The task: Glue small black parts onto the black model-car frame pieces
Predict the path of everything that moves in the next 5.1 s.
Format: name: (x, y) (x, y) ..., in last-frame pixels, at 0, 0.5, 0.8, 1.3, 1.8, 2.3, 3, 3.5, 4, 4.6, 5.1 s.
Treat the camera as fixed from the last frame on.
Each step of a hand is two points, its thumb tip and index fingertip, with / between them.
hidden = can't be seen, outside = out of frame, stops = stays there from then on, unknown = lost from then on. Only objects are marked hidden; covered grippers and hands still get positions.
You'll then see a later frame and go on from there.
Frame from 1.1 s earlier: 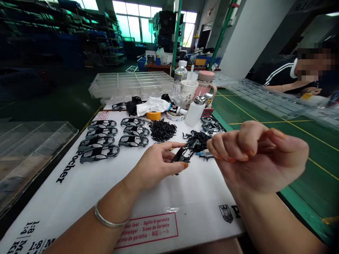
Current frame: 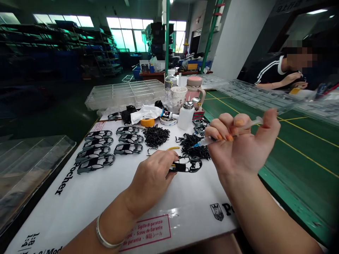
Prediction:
black model-car frame: (184, 165) (184, 167) (185, 167) (186, 167) (187, 167) (187, 167) (186, 166) (186, 166) (175, 157) (155, 141) (157, 140)
glue syringe with blue tip: (233, 131) (229, 137) (226, 141) (222, 142) (220, 144) (224, 144) (225, 144) (227, 145) (263, 128) (260, 132) (258, 133)
left hand: (171, 169)/(177, 163) (170, 169)/(179, 164) (171, 167)/(181, 165) (170, 168)/(181, 166) (170, 169)/(181, 166) (171, 168)/(181, 166) (171, 167)/(180, 164) (173, 167)/(179, 164) (167, 161)/(171, 153) (152, 145)/(152, 140) (156, 144)/(154, 136)

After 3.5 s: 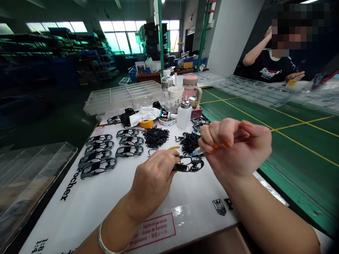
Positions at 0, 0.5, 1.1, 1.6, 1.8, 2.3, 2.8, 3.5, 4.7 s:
black model-car frame: (186, 164) (175, 156) (155, 142) (157, 140) (157, 141) (153, 138) (165, 143) (153, 138) (173, 150)
glue syringe with blue tip: (224, 141) (257, 123) (256, 126) stops
small black plastic part: hidden hidden hidden hidden hidden hidden (206, 145) (180, 139) (172, 148)
left hand: (174, 166)/(179, 163) (167, 161)/(171, 153) (152, 146)/(152, 141) (155, 145)/(153, 137) (157, 146)/(155, 137) (156, 144)/(152, 136) (163, 148)/(159, 138) (156, 144)/(149, 134) (171, 156)/(156, 137)
right hand: (244, 121)/(235, 147) (294, 102)/(267, 131) (289, 105)/(266, 106) (202, 154)/(196, 158) (205, 151)/(201, 154) (200, 155)/(197, 157) (209, 146)/(205, 146) (180, 134)/(180, 133) (174, 149)/(172, 151)

